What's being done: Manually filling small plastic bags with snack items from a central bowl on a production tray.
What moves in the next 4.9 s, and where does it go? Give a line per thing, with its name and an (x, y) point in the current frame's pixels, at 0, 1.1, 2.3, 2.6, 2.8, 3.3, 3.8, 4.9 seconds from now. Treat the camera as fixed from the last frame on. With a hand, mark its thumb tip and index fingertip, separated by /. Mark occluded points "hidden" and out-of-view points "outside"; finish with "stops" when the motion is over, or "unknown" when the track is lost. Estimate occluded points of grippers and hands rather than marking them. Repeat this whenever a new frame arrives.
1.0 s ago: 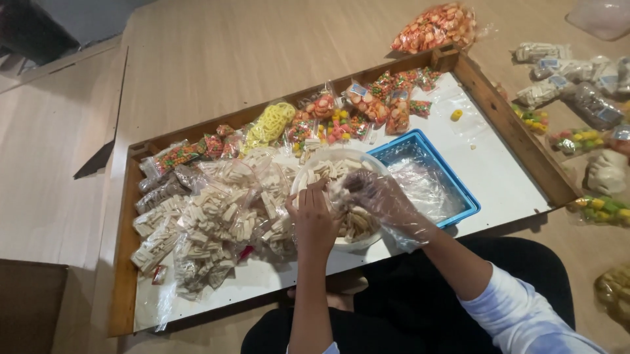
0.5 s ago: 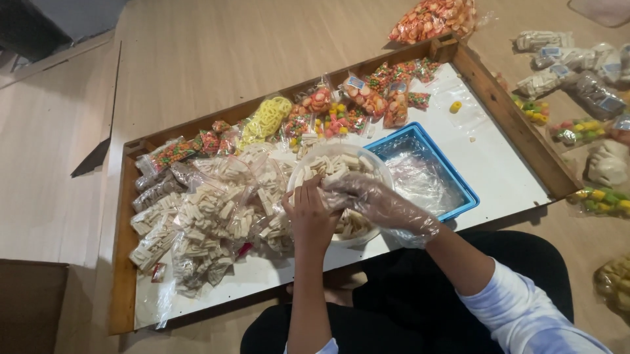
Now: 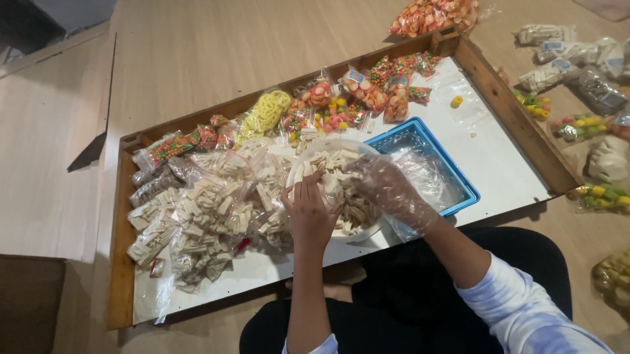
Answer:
small clear plastic bag of cream snack sticks: (328, 198) (325, 192) (325, 194) (325, 198) (317, 197) (275, 224) (277, 223) (332, 197)
left hand: (339, 201)/(323, 173) (338, 194)/(321, 174) (338, 205)/(323, 177) (335, 203)/(325, 178) (332, 202)/(307, 180) (235, 231)/(228, 190) (288, 221)/(252, 185) (348, 212)/(321, 177)
right hand: (343, 198)/(336, 186) (334, 191)/(329, 178) (332, 188)/(332, 169) (332, 195)/(326, 193) (349, 179)/(341, 177) (323, 189)/(317, 177) (328, 205)/(323, 184) (361, 175)/(350, 170)

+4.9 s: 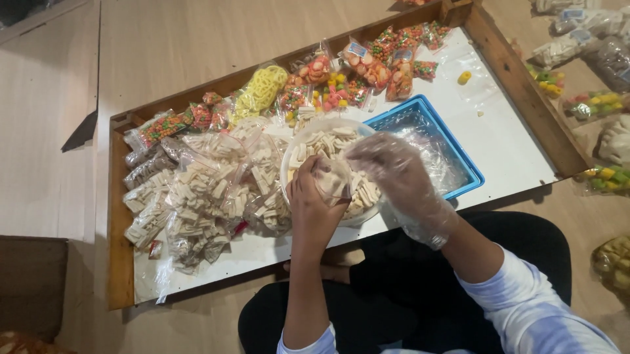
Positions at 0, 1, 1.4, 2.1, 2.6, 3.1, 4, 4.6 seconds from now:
small clear plastic bag of cream snack sticks: (331, 183) (262, 208) (271, 206) (297, 202) (314, 194) (271, 211) (286, 195) (326, 187)
left hand: (348, 199)/(319, 162) (268, 199)/(227, 176) (291, 197)/(254, 170) (315, 205)/(284, 174) (333, 207)/(302, 170) (267, 198)/(238, 176) (302, 183)/(261, 178) (351, 185)/(319, 158)
right hand: (361, 163)/(350, 157) (326, 215)/(315, 196) (333, 207)/(311, 193) (333, 185)/(329, 182) (316, 202)/(299, 181) (320, 204)/(314, 187) (335, 190)/(331, 188) (353, 190)/(323, 155)

